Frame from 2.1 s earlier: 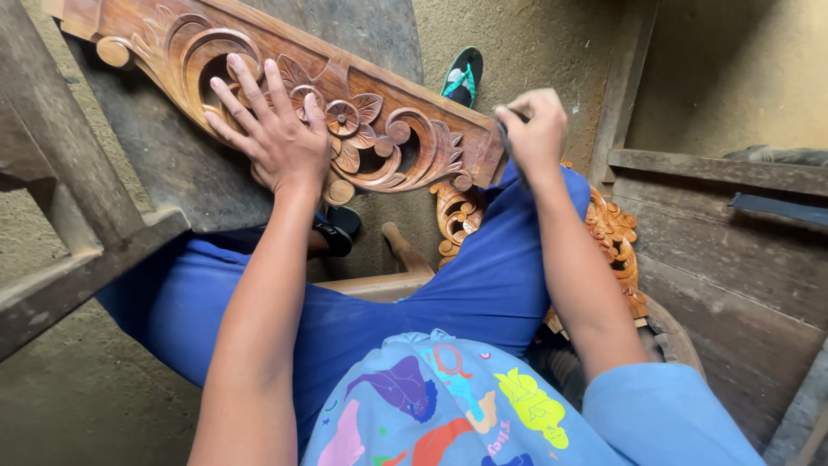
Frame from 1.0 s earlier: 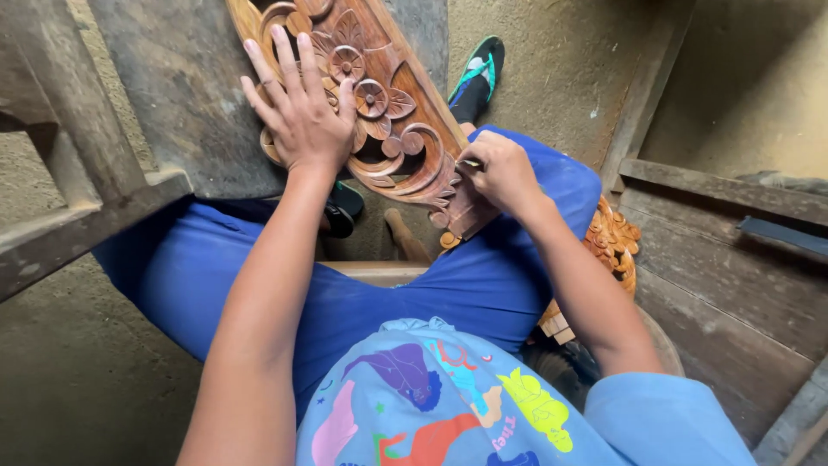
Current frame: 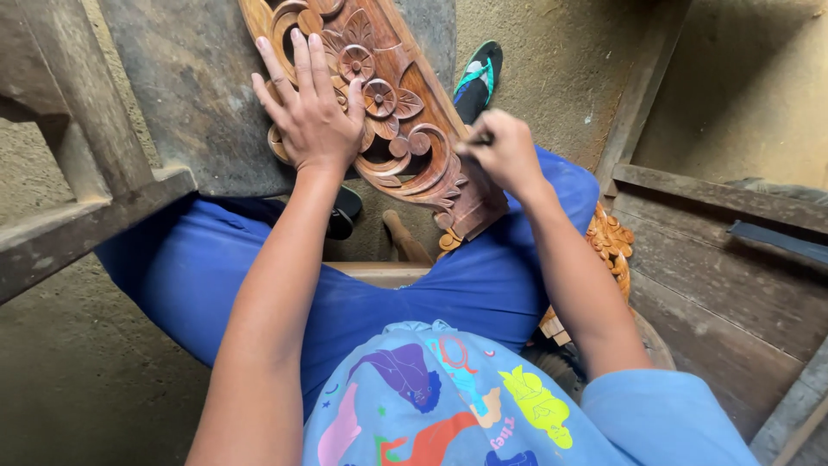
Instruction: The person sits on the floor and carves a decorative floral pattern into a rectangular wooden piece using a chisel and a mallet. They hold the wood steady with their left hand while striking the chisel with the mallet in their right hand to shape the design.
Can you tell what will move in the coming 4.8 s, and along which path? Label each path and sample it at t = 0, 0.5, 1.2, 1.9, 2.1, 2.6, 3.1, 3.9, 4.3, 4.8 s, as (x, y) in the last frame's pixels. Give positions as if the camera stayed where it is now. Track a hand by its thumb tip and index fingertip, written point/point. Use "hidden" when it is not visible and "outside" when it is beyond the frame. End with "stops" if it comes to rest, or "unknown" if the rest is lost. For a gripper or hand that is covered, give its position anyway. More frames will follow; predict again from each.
floral carved wooden panel: (362, 78) (362, 78) (355, 78) (356, 81) (355, 79) (355, 80) (355, 82) (359, 83) (359, 88) (384, 90)
folded grey and yellow sandpaper: (475, 140) (447, 100) (420, 80) (459, 66) (448, 66) (446, 24) (462, 67) (495, 126) (486, 208) (450, 155)
left hand: (358, 79)/(313, 36) (355, 80)/(311, 37) (352, 80)/(307, 39) (352, 83)/(305, 38) (351, 83)/(304, 40) (352, 83)/(305, 40) (351, 82)/(304, 40) (352, 86)/(308, 44) (300, 98)/(256, 71) (315, 57)/(294, 30)
right hand: (455, 149)/(474, 144) (428, 106)/(436, 101) (411, 84)/(410, 80) (464, 61)/(452, 68) (412, 96)/(399, 91) (428, 65)/(404, 69) (415, 91)/(403, 83) (502, 131)/(475, 124) (475, 164)/(472, 176) (415, 147)/(408, 144)

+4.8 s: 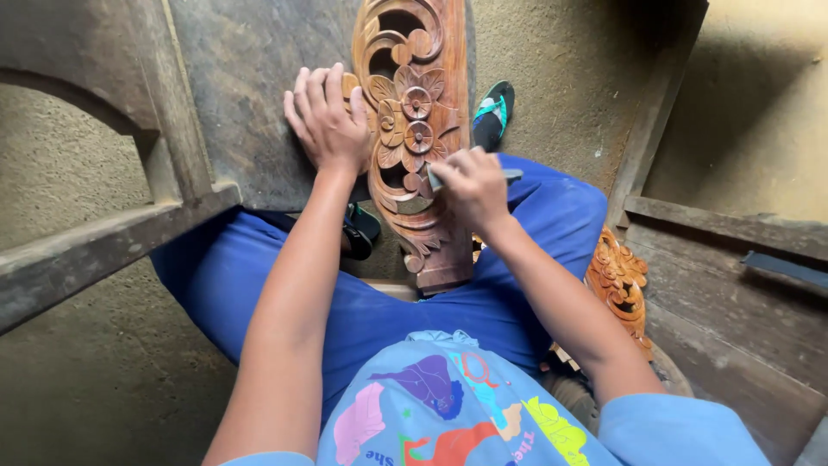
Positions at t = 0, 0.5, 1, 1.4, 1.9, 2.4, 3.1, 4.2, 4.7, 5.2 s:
folded grey and yellow sandpaper: (471, 176) (466, 190) (460, 190) (458, 184) (495, 167) (474, 150) (470, 191) (458, 198) (447, 247) (441, 254)
right hand: (439, 169)/(433, 166) (442, 180)/(433, 170) (442, 183)/(428, 166) (443, 182)/(425, 169) (481, 178)/(461, 168) (444, 172)/(431, 169) (454, 176)/(464, 174) (442, 195)/(448, 195) (433, 207)/(447, 213) (426, 213)/(433, 217)

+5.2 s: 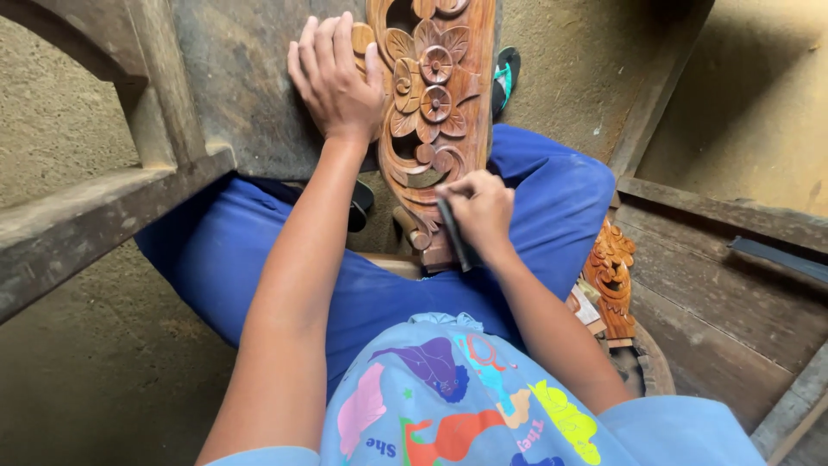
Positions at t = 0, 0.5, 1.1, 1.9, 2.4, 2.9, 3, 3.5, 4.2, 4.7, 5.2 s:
folded grey and yellow sandpaper: (454, 233) (426, 201) (408, 207) (437, 206) (409, 176) (463, 205) (448, 206) (369, 138) (369, 119) (374, 97) (388, 167)
left hand: (371, 48)/(346, 18) (371, 47)/(347, 17) (369, 49)/(344, 20) (371, 48)/(348, 19) (361, 45)/(347, 18) (377, 86)/(361, 61) (448, 167)/(434, 159) (376, 138)/(366, 137) (381, 119)/(372, 116) (385, 102)/(376, 97) (394, 171)/(391, 166)
right hand: (440, 189)/(448, 194) (419, 196)/(420, 197) (388, 208)/(397, 192) (442, 213)/(426, 194) (409, 177)/(396, 160) (465, 165)/(475, 173) (455, 166)/(461, 168) (485, 128)/(499, 115) (469, 117)/(486, 111) stops

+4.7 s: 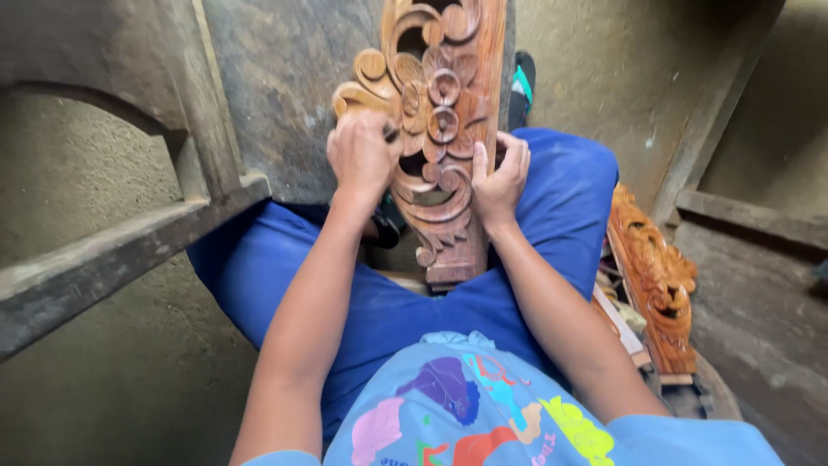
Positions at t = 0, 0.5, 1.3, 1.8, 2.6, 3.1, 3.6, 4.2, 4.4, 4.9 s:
folded grey and yellow sandpaper: (389, 132) (403, 197) (509, 181) (473, 124) (503, 76) (513, 109) (530, 143) (546, 127) (530, 151) (532, 156)
left hand: (400, 136)/(392, 132) (409, 200)/(406, 195) (412, 113)/(377, 78) (404, 94)/(375, 57) (400, 92)/(374, 57) (401, 93)/(375, 58) (402, 92)/(376, 54) stops
right hand: (479, 145)/(495, 138) (477, 148)/(494, 141) (504, 169)/(502, 165) (463, 124)/(470, 121) (461, 117)/(453, 90) (491, 117)/(483, 100) (478, 154)/(475, 141) (511, 121)/(502, 120) (485, 162)/(475, 146) (491, 167)/(476, 160)

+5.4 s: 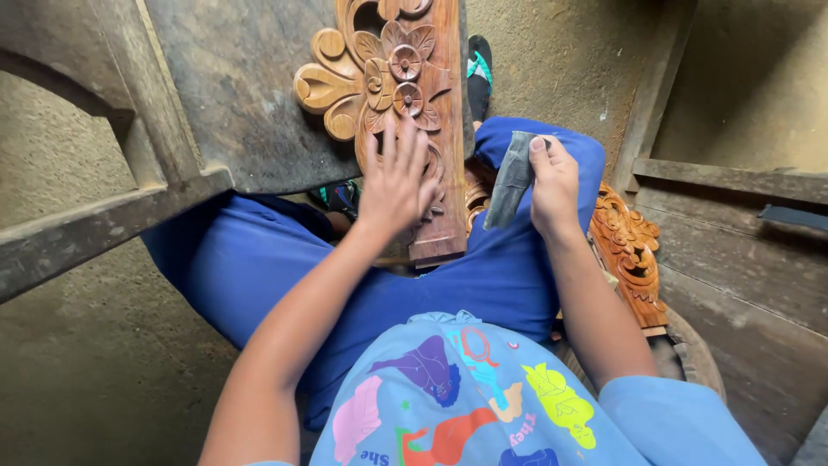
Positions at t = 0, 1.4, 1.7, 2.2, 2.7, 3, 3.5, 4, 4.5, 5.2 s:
floral carved wooden panel: (404, 80) (380, 79) (380, 72) (372, 67) (367, 66) (367, 67) (370, 71) stops
folded grey and yellow sandpaper: (511, 179) (407, 111) (425, 105) (411, 66) (409, 55) (404, 52) (425, 93) (391, 80) (398, 83) (409, 87)
left hand: (441, 178)/(425, 133) (290, 34)/(261, 25) (293, 31)/(271, 21) (289, 26)/(267, 16) (289, 27)/(267, 15) (291, 27)/(269, 18) (293, 28)/(271, 19) (292, 32)/(272, 19) stops
right hand: (538, 143)/(524, 145) (406, 117)/(420, 86) (440, 91)/(440, 85) (398, 65)/(405, 48) (393, 59)/(404, 54) (390, 54)/(402, 48) (404, 64)/(424, 68) (378, 88)/(388, 74) (382, 83)/(398, 86) (388, 92)/(413, 93)

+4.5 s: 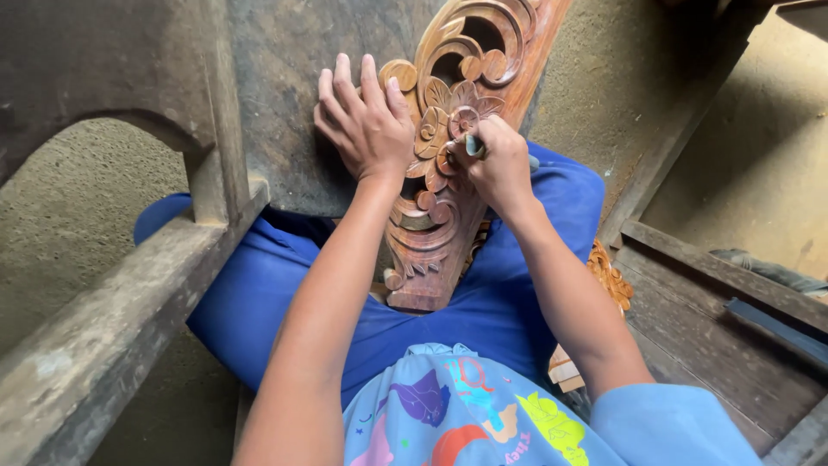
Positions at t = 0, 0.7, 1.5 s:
right hand: (458, 141)/(474, 151) (458, 147)/(485, 159) (465, 167)/(475, 140)

